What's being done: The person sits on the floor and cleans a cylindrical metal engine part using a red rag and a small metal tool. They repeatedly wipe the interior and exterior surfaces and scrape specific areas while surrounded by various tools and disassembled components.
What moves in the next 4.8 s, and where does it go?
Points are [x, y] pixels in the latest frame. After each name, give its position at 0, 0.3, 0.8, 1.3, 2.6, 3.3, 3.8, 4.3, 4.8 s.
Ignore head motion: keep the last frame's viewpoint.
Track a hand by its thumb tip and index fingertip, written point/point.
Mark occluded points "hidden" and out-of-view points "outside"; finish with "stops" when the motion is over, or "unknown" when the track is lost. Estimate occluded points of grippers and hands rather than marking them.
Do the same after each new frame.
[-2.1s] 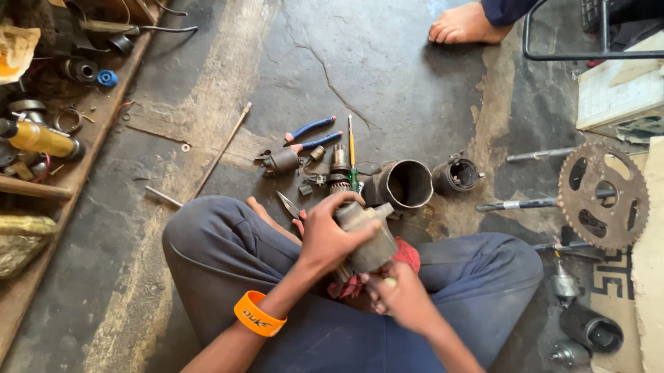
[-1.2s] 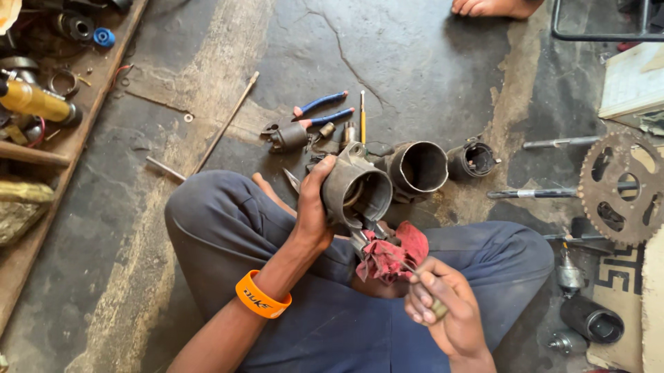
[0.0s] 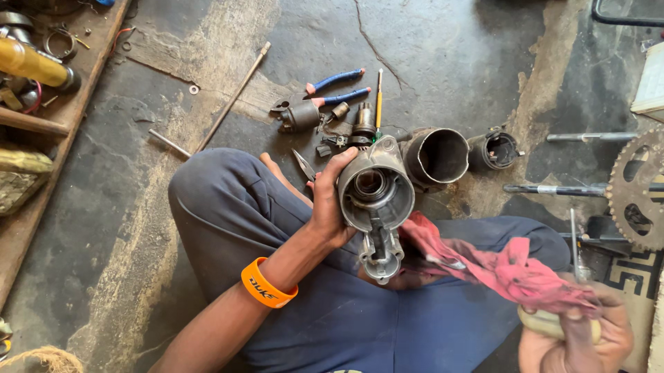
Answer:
grey cylindrical metal engine housing: [377, 199] [375, 195] [383, 198] [380, 197] [384, 194] [384, 194] [383, 192] [388, 183] [367, 175]
red rag: [498, 269] [490, 276] [469, 302] [398, 253] [402, 249] [408, 244] [410, 244] [410, 242] [401, 234]
screwdriver with cream handle: [569, 306] [555, 314] [494, 292] [429, 270] [420, 284] [408, 278] [391, 282] [398, 280] [381, 257]
left hand: [350, 150]/[379, 154] [348, 150]/[376, 156] [357, 156]/[381, 165] [353, 159]/[373, 160] [360, 167]/[380, 165] [392, 183]/[381, 160] [396, 190]/[381, 158] [388, 192]/[384, 144] [366, 173]/[362, 129]
right hand: [577, 309]/[576, 298] [567, 321]/[562, 312] [452, 293]/[461, 283] [403, 273]/[400, 250] [407, 278]/[407, 271] [394, 266]/[389, 261] [377, 266]/[378, 261] [396, 252]/[388, 253] [381, 239]/[372, 239]

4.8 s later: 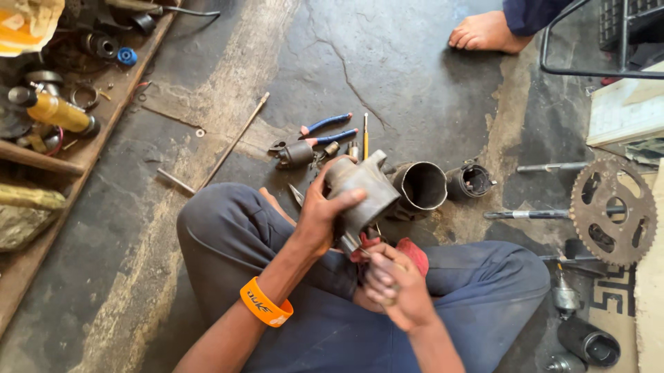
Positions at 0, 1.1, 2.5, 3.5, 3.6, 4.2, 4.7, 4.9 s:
grey cylindrical metal engine housing: [362, 197] [365, 205] [353, 194] [358, 201] [364, 224] [353, 188] [363, 196] [351, 191]
red rag: [394, 252] [399, 253] [403, 255] [407, 257] [411, 255] [403, 250] stops
left hand: [361, 194]/[356, 160] [378, 205]/[360, 169] [355, 185]/[350, 163] [360, 199]/[357, 173] [376, 217]/[366, 190] [338, 178]/[342, 153] [366, 193]/[350, 164] [335, 175]/[340, 158]
right hand: [377, 257]/[369, 258] [364, 264]/[360, 265] [364, 254]/[360, 258] [357, 253]/[358, 261] [357, 262]/[359, 265] [370, 250]/[371, 261] [366, 258]/[369, 258] [374, 250]/[373, 249]

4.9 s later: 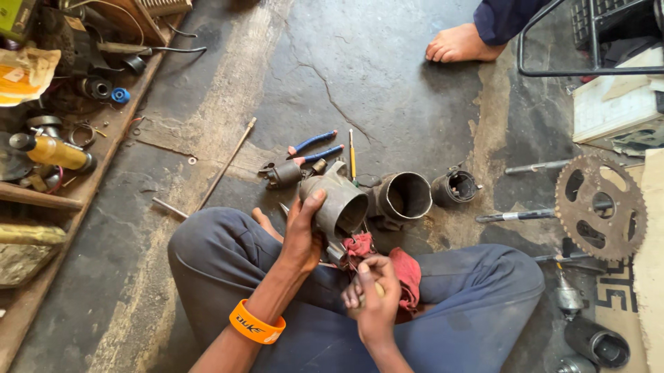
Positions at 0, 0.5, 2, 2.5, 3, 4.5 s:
grey cylindrical metal engine housing: [335, 208] [357, 240] [336, 217] stops
red rag: [392, 264] [398, 265] [389, 271] [393, 268] [391, 273] [371, 278]
screwdriver with cream handle: [371, 286] [377, 285] [367, 301] [374, 293] [359, 295] [422, 280]
left hand: [318, 194]/[324, 178] [370, 232]/[353, 205] [330, 205]/[331, 186] [334, 211]/[334, 185] [344, 205]/[328, 186] [306, 197]/[328, 188]
right hand: [363, 266]/[363, 264] [355, 278]/[355, 270] [352, 279]/[353, 279] [365, 274]/[367, 274] [350, 282]/[345, 276] [388, 286]/[400, 264]

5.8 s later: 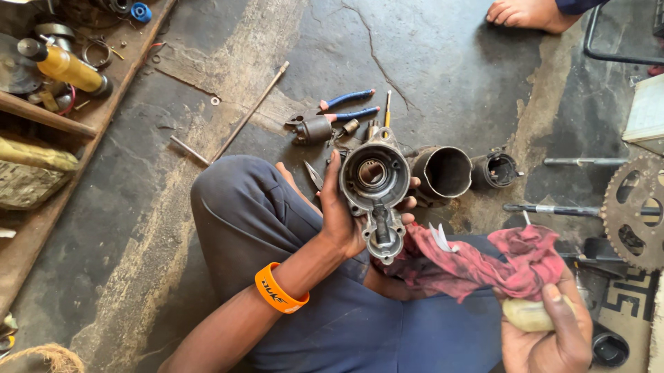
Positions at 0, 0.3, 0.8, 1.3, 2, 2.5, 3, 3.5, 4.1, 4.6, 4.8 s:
grey cylindrical metal engine housing: [376, 189] [376, 191] [385, 195] [379, 192] [394, 190] [398, 196] [395, 195] [392, 195] [377, 188] [373, 174] [368, 175]
red rag: [482, 264] [476, 265] [464, 268] [472, 278] [415, 277] [398, 266] [395, 262] [407, 258] [399, 254] [395, 254] [394, 251]
screwdriver with cream handle: [531, 305] [529, 302] [512, 301] [534, 311] [481, 324] [441, 256] [483, 345] [435, 294] [410, 297] [394, 292] [413, 289]
left hand: [330, 152]/[399, 158] [331, 152]/[402, 161] [339, 152]/[407, 162] [333, 151]/[407, 165] [346, 157]/[389, 162] [356, 166]/[388, 164] [358, 163]/[387, 162] [371, 175]/[385, 165] [358, 162]/[370, 160] [336, 155]/[364, 141] [335, 149]/[355, 140]
right hand: [551, 287]/[541, 243] [539, 291]/[538, 275] [507, 293]/[510, 291] [513, 308]/[525, 283] [412, 287]/[417, 263] [413, 256]/[417, 243] [475, 350]/[472, 323] [417, 285]/[418, 276] [396, 288]/[396, 279] [400, 273]/[410, 292] [390, 277]/[384, 288]

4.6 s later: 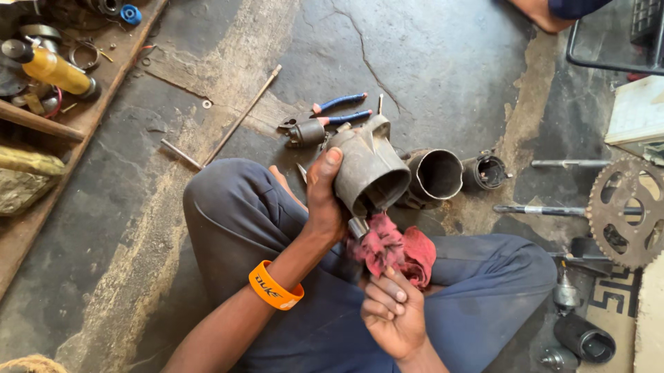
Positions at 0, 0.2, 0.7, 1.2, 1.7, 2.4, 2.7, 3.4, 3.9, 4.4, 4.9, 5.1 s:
grey cylindrical metal engine housing: [368, 170] [363, 172] [369, 180] [370, 182] [375, 180] [364, 167] [366, 171] [366, 174] [376, 179] [383, 194] [389, 194] [388, 194]
red rag: [390, 249] [389, 245] [391, 245] [389, 247] [398, 251] [393, 239] [400, 240] [440, 263] [416, 243] [395, 245] [400, 245] [402, 249]
screwdriver with cream handle: [390, 285] [408, 281] [406, 277] [395, 285] [395, 275] [412, 265] [429, 270] [511, 313] [490, 299] [418, 267] [417, 273] [407, 291]
left hand: [332, 152]/[359, 139] [331, 146]/[350, 138] [354, 154]/[362, 149] [359, 159]/[360, 152] [351, 163]/[364, 142] [327, 145]/[334, 121] [327, 143]/[344, 128] [323, 140]/[373, 137] [348, 150]/[369, 153] [374, 167]/[377, 163] [387, 168]/[380, 165] [388, 169]/[379, 165]
right hand: [395, 267]/[406, 284] [385, 270]/[381, 281] [382, 269]/[381, 272] [386, 269]/[387, 278] [389, 264]/[390, 268] [407, 262]/[402, 265] [444, 266]/[427, 256] [526, 318]/[495, 330] [472, 292]/[457, 266] [395, 261]/[391, 260] [405, 259]/[406, 249] [393, 277]/[396, 264]

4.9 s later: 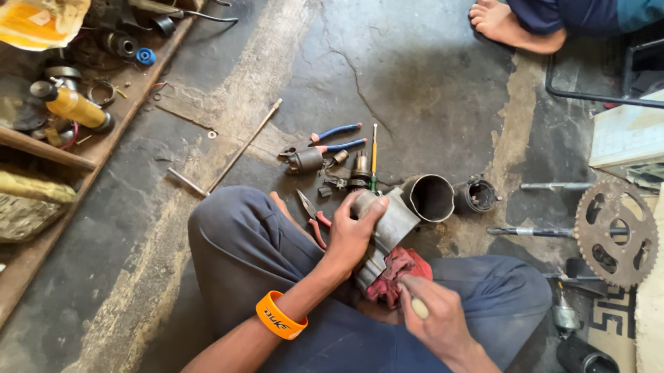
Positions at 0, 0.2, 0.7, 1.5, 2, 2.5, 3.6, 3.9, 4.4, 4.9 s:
grey cylindrical metal engine housing: [386, 226] [385, 226] [386, 233] [391, 227] [386, 227] [391, 226] [371, 208] [364, 211] [373, 213] [372, 213]
red rag: [398, 275] [400, 279] [391, 281] [392, 280] [393, 278] [391, 278] [385, 274] [404, 275] [463, 295] [467, 284]
screwdriver with cream handle: [415, 303] [407, 321] [415, 307] [400, 309] [400, 314] [403, 307] [392, 301] [417, 307] [462, 319] [517, 332]
left hand: [384, 201]/[377, 198] [385, 203]/[376, 198] [387, 212]/[380, 203] [393, 217]/[383, 190] [395, 218]/[378, 192] [392, 217]/[383, 191] [347, 185]/[359, 177] [333, 180]/[368, 185] [338, 182]/[384, 198] [334, 183]/[380, 196]
right hand: [403, 289]/[404, 279] [392, 307]/[394, 294] [396, 306]/[390, 305] [402, 291]/[410, 309] [386, 307]/[388, 293] [390, 299]/[393, 305] [392, 288]/[390, 289] [445, 294]/[448, 319] [532, 339]/[511, 333] [538, 328]/[512, 302]

